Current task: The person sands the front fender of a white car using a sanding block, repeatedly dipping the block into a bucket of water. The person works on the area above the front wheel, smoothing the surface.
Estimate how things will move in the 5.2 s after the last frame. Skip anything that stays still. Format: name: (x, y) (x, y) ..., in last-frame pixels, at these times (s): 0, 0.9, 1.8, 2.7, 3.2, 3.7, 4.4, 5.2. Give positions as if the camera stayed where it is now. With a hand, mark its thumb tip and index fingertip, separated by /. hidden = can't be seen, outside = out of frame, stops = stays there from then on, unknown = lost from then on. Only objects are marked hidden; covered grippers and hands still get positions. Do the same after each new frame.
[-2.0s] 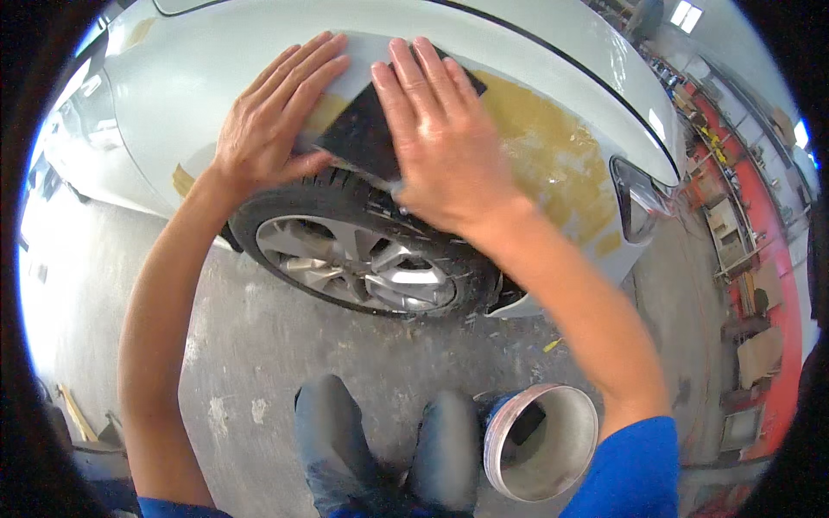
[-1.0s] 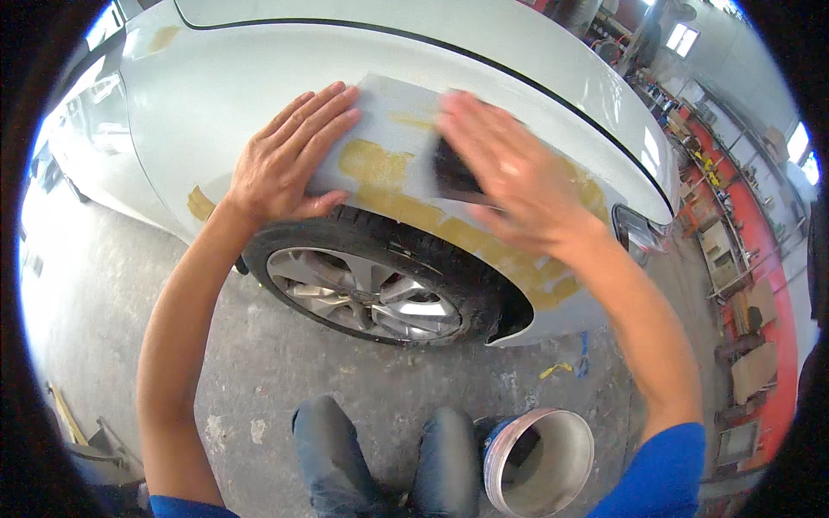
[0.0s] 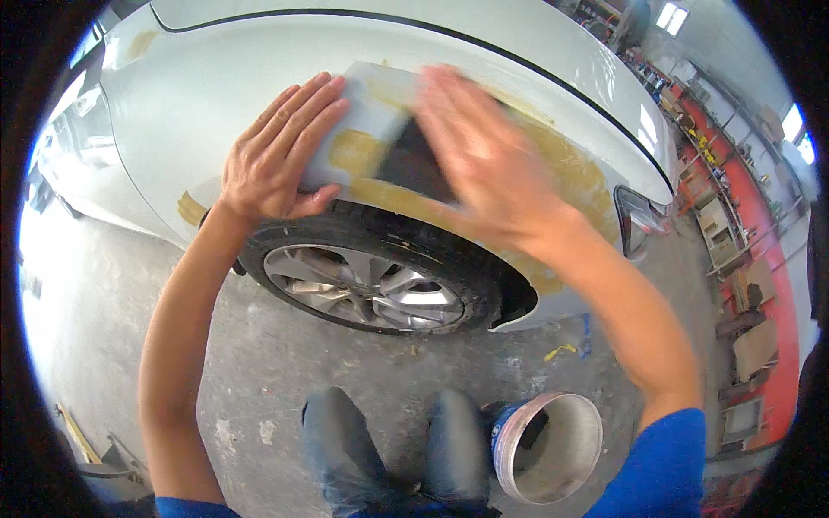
small black sandpaper sheet: (434, 153) (381, 115) (509, 187) (485, 304) (486, 318) (403, 330) hidden hidden
left hand: (337, 174)/(340, 91) (346, 171)/(352, 94) (358, 162)/(351, 81) (474, 325)/(466, 313) (483, 345)/(464, 311) (392, 329)/(388, 322) (320, 149)/(293, 129) (441, 470)/(449, 466)
right hand: (423, 184)/(424, 86) (377, 171)/(367, 84) (510, 224)/(504, 154) (507, 318)/(497, 307) (505, 335)/(495, 328) (565, 379)/(555, 374) (520, 432)/(525, 432) (486, 473)/(493, 461)

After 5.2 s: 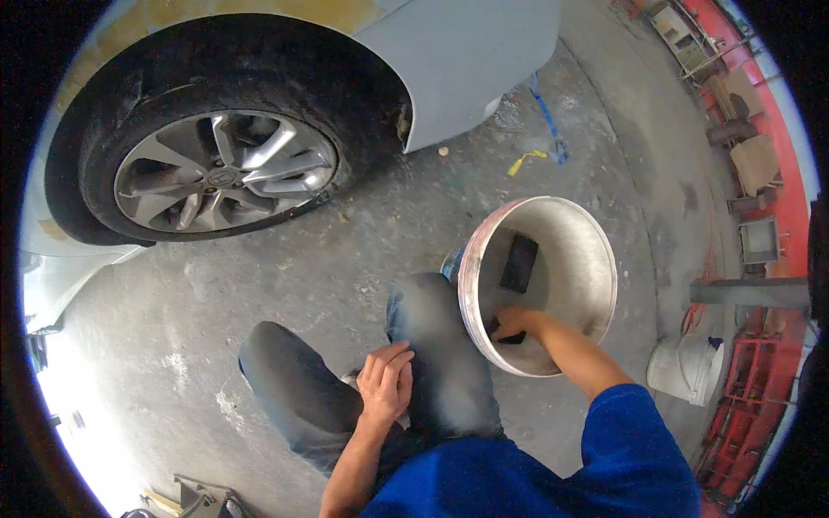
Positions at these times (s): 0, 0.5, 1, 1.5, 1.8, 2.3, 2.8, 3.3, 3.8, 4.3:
sanding block wrapped in black sandpaper: (505, 330) (534, 294) (549, 280) (561, 273) (576, 273) (580, 270) (567, 276) (587, 303) (569, 293) (559, 233)
left hand: (404, 360)/(407, 352) (393, 357)/(397, 351) (388, 357)/(393, 351) (391, 356)/(394, 349) (455, 338)/(463, 323) (543, 265)/(538, 263) (534, 263)/(537, 261) (567, 307)/(561, 302) (555, 300)/(564, 298) (526, 231)/(510, 219)
right hand: (492, 336)/(497, 318) (529, 300)/(522, 287) (557, 288)/(546, 275) (579, 281)/(566, 271) (599, 282)/(578, 272) (610, 267)/(593, 263) (595, 278)/(587, 265) (584, 305)/(590, 282) (582, 296)/(582, 283) (552, 235)/(544, 213)

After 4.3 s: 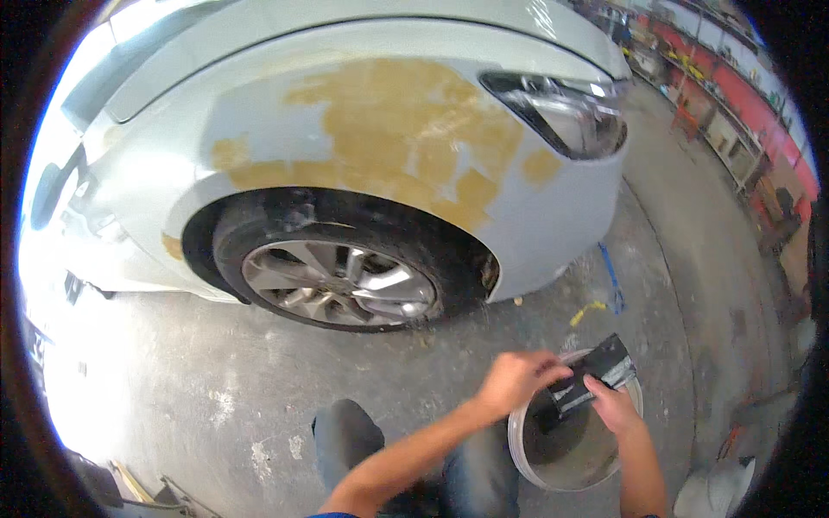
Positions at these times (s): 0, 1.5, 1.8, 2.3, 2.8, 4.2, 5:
sanding block wrapped in black sandpaper: (589, 376) (298, 126) (255, 146) (262, 134) (280, 127) (303, 116) (579, 190)
left hand: (563, 374)/(553, 364) (218, 154)/(211, 113) (206, 164)/(201, 121) (203, 167)/(195, 127) (202, 165)/(192, 124) (198, 172)/(187, 128) (406, 119)/(373, 58)
right hand: (584, 377)/(582, 360) (328, 150)/(276, 104) (278, 145)/(236, 112) (278, 138)/(237, 111) (293, 128)/(245, 100) (315, 132)/(257, 97) (587, 202)/(561, 191)

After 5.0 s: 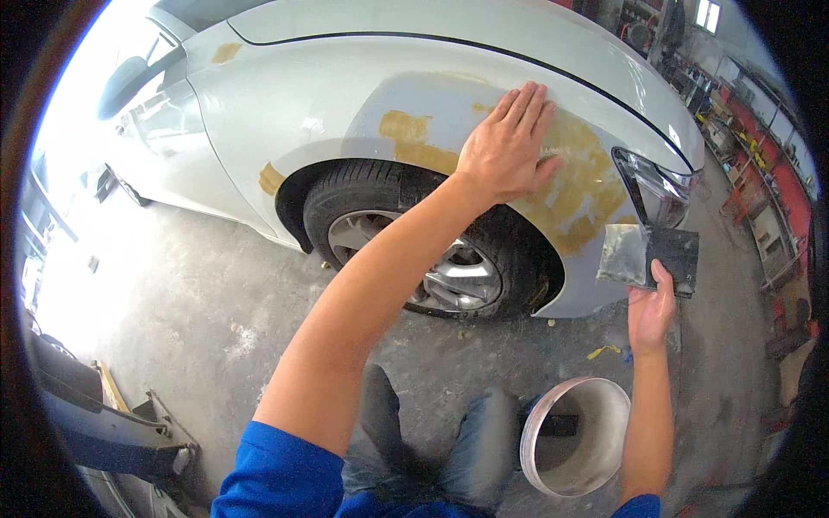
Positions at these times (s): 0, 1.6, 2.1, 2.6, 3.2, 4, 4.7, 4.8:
sanding block wrapped in black sandpaper: (650, 258) (579, 420) (608, 418) (622, 413) (624, 409) (615, 413) (624, 412) (625, 414)
right hand: (653, 268)/(638, 254) (599, 424)/(592, 425) (622, 418)/(624, 415) (619, 428)/(631, 414) (610, 430)/(617, 419) (627, 422)/(627, 412) (643, 418)/(630, 407) (636, 419)/(633, 407)

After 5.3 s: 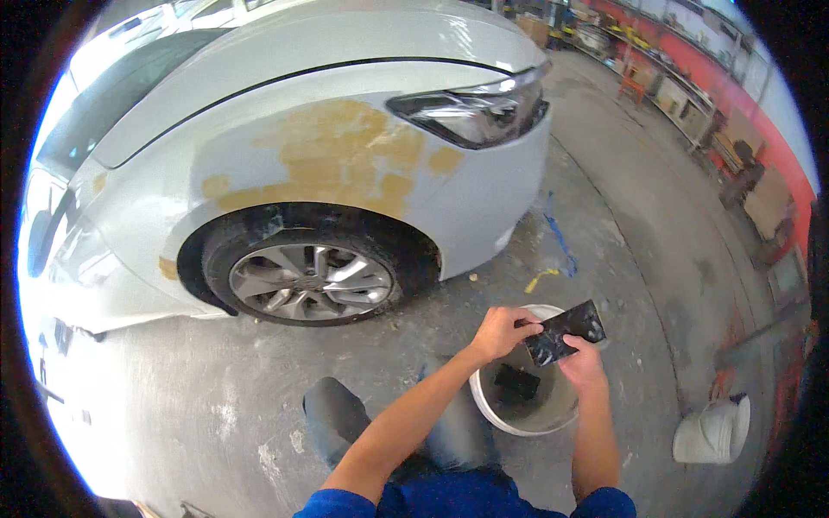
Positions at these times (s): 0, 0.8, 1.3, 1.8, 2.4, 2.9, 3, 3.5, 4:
sanding block wrapped in black sandpaper: (563, 333) (274, 185) (288, 182) (338, 190) (343, 207) (332, 180) (298, 168) (364, 174) (395, 185)
left hand: (533, 324)/(530, 318) (249, 168)/(246, 125) (230, 181)/(223, 137) (214, 186)/(205, 143) (218, 180)/(208, 139) (212, 182)/(204, 141) stops
right hand: (561, 334)/(557, 317) (292, 195)/(269, 159) (299, 189)/(276, 154) (333, 195)/(314, 166) (333, 208)/(324, 176) (337, 191)/(328, 147) (314, 189)/(304, 137) (355, 189)/(343, 133) (381, 188)/(372, 140)

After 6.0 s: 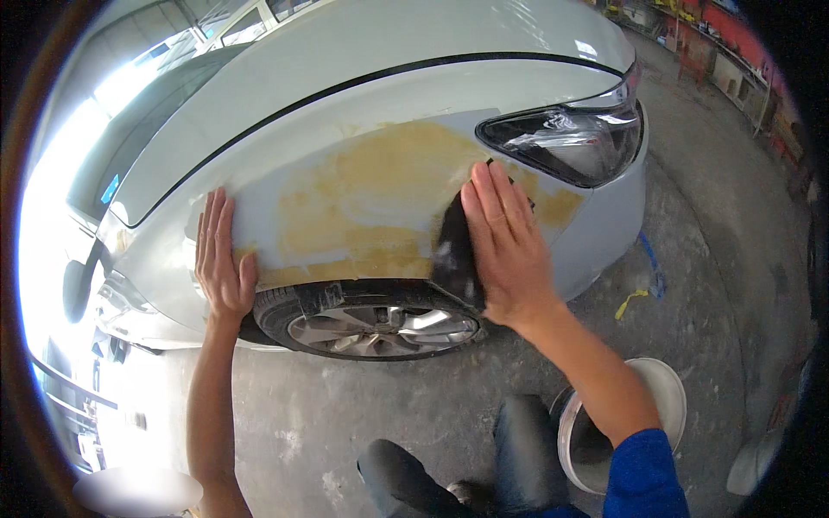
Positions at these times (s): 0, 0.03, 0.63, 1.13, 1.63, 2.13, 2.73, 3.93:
sanding block wrapped in black sandpaper: (477, 240) (465, 237) (413, 203) (484, 226) (387, 202) (634, 370) (592, 395) (618, 309)
left hand: (248, 249)/(228, 197) (248, 248)/(228, 196) (247, 252)/(226, 198) (245, 252)/(224, 198) (248, 245)/(229, 194) (435, 182)/(390, 117) (479, 274)/(474, 217) (485, 212)/(469, 152)
right hand: (428, 257)/(436, 164) (427, 258)/(439, 166) (423, 233)/(409, 146) (443, 245)/(448, 162) (395, 238)/(382, 147) (632, 379)/(629, 368) (582, 405)/(579, 402) (616, 311)/(617, 298)

